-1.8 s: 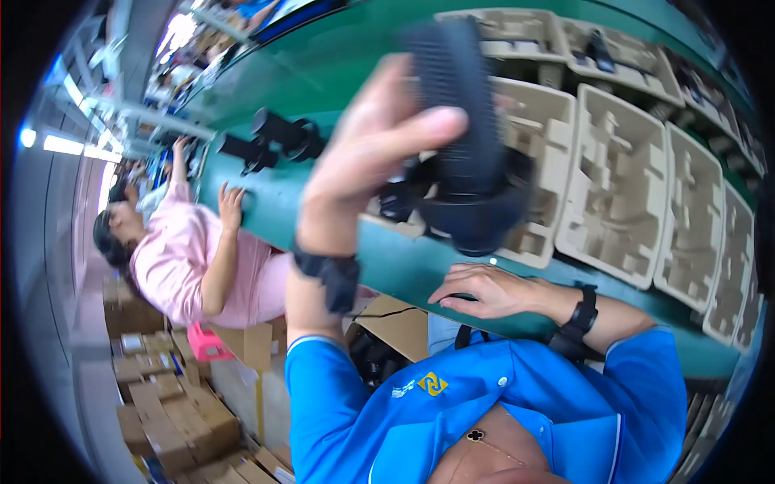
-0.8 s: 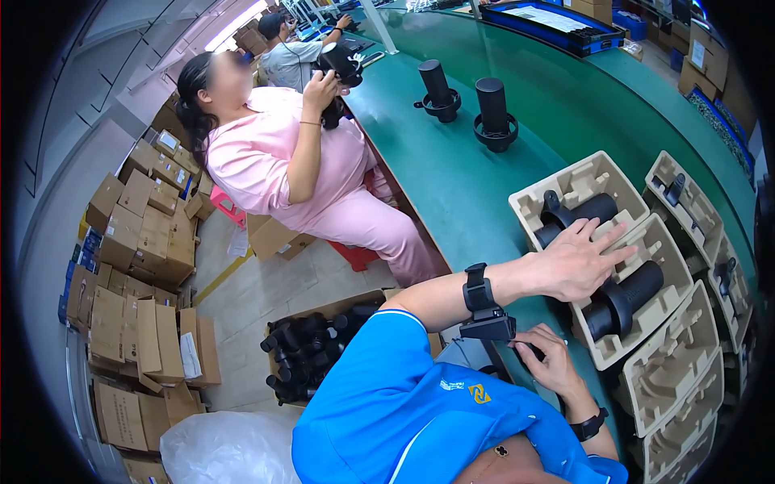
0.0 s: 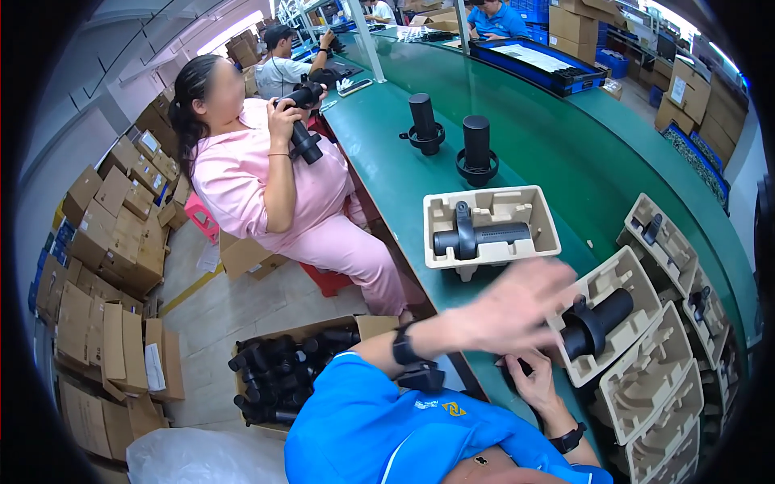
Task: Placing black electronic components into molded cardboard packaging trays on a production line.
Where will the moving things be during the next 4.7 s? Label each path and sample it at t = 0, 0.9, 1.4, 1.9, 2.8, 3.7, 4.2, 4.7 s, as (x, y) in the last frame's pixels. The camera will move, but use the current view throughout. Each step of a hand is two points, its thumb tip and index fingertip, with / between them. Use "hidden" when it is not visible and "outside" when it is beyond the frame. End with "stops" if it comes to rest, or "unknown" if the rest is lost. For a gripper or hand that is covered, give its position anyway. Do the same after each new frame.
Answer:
black cylindrical component with ring: (596, 323) (592, 292) (592, 292) (576, 282) (568, 281) stops
black cylindrical component with ring: (481, 236) (470, 244) (441, 253) (439, 258) (442, 258) (458, 243) stops
beige molded cardboard tray: (489, 226) (481, 233) (450, 242) (448, 248) (454, 248) (467, 237) stops
beige molded cardboard tray: (604, 315) (598, 283) (598, 283) (585, 275) (581, 275) stops
left hand: (552, 338)/(577, 287) (518, 275)/(530, 253) (483, 285)/(493, 269) (478, 299)/(489, 284) (506, 322)/(517, 267) (525, 313)/(532, 288) (502, 290)/(522, 261) (508, 297)/(527, 280)
right hand: (507, 360)/(502, 354) (517, 357)/(511, 351) (549, 365)/(555, 359) (529, 354)/(540, 329) (585, 333)/(623, 320) (610, 351)/(615, 327) (620, 333)/(623, 316) (612, 334)/(616, 318)

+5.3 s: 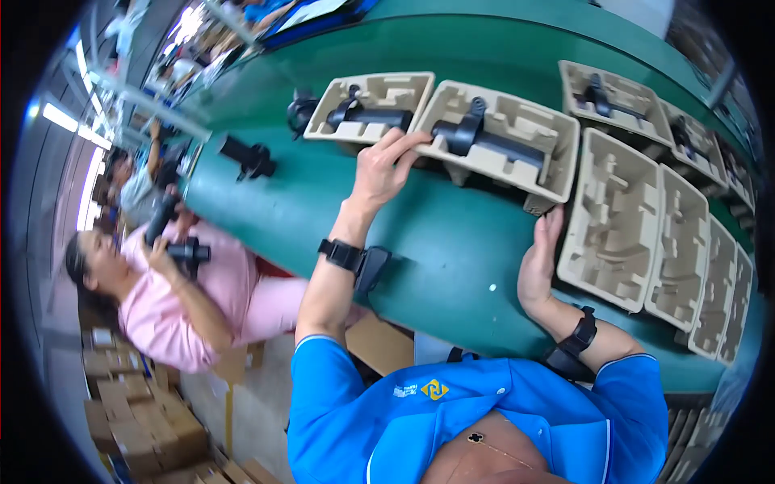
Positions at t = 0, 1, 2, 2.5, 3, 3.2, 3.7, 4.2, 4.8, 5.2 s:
black cylindrical component with ring: (484, 139) (505, 86) (517, 81) stops
black cylindrical component with ring: (367, 117) (407, 66) (414, 73) stops
beige molded cardboard tray: (369, 109) (410, 63) (418, 70) stops
beige molded cardboard tray: (498, 137) (517, 82) (530, 82) stops
black cylindrical component with ring: (300, 113) (300, 113) (352, 65) (307, 95) (291, 198) (282, 191) stops
beige molded cardboard tray: (612, 220) (612, 220) (612, 220) (612, 220) (612, 220) (612, 220) (612, 220) (612, 220) (570, 206) (410, 205)
beige molded cardboard tray: (679, 248) (679, 248) (679, 248) (679, 248) (679, 248) (679, 248) (679, 248) (679, 248) (656, 231) (647, 230)
left hand: (415, 152)/(428, 138) (448, 90)/(452, 84) (341, 81)/(327, 66) (314, 94)/(294, 76) (294, 181)/(271, 160) (232, 215)/(209, 197) (349, 411)/(341, 409) (363, 274)/(359, 272) (527, 277)/(530, 229) (351, 230)/(352, 203)
right hand: (560, 224)/(575, 207) (494, 241)/(513, 201) (479, 250)/(486, 222) (472, 241)/(466, 221) (461, 238)/(454, 220) (462, 233)/(455, 216) (449, 239)/(442, 222) (450, 264)/(444, 244) (679, 296)/(692, 274) (661, 297)/(676, 270)

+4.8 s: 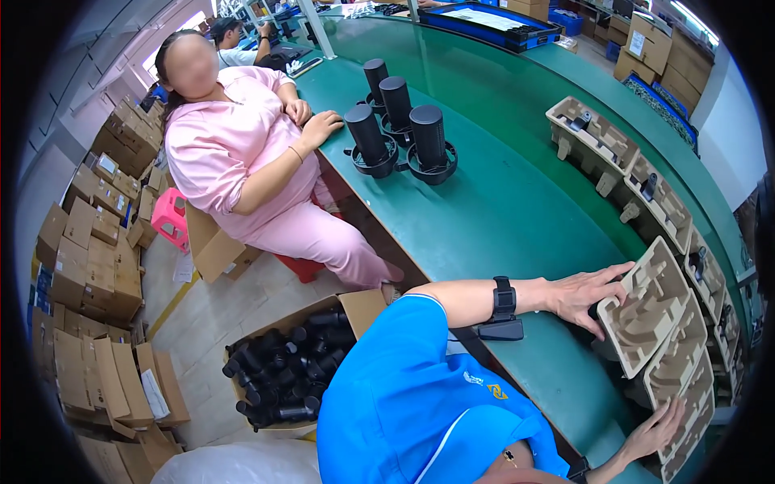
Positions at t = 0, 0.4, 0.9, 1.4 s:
beige molded cardboard tray: (644, 304) (566, 239) (541, 200) (519, 202)
beige molded cardboard tray: (677, 353) (674, 349) (657, 307) (620, 269)
left hand: (595, 338)/(620, 304) (499, 227)/(520, 207) (563, 259)/(570, 216) (542, 272)/(557, 241)
right hand: (670, 405)/(684, 395) (661, 399)/(678, 385) (623, 334)/(636, 320) (597, 304)/(605, 288)

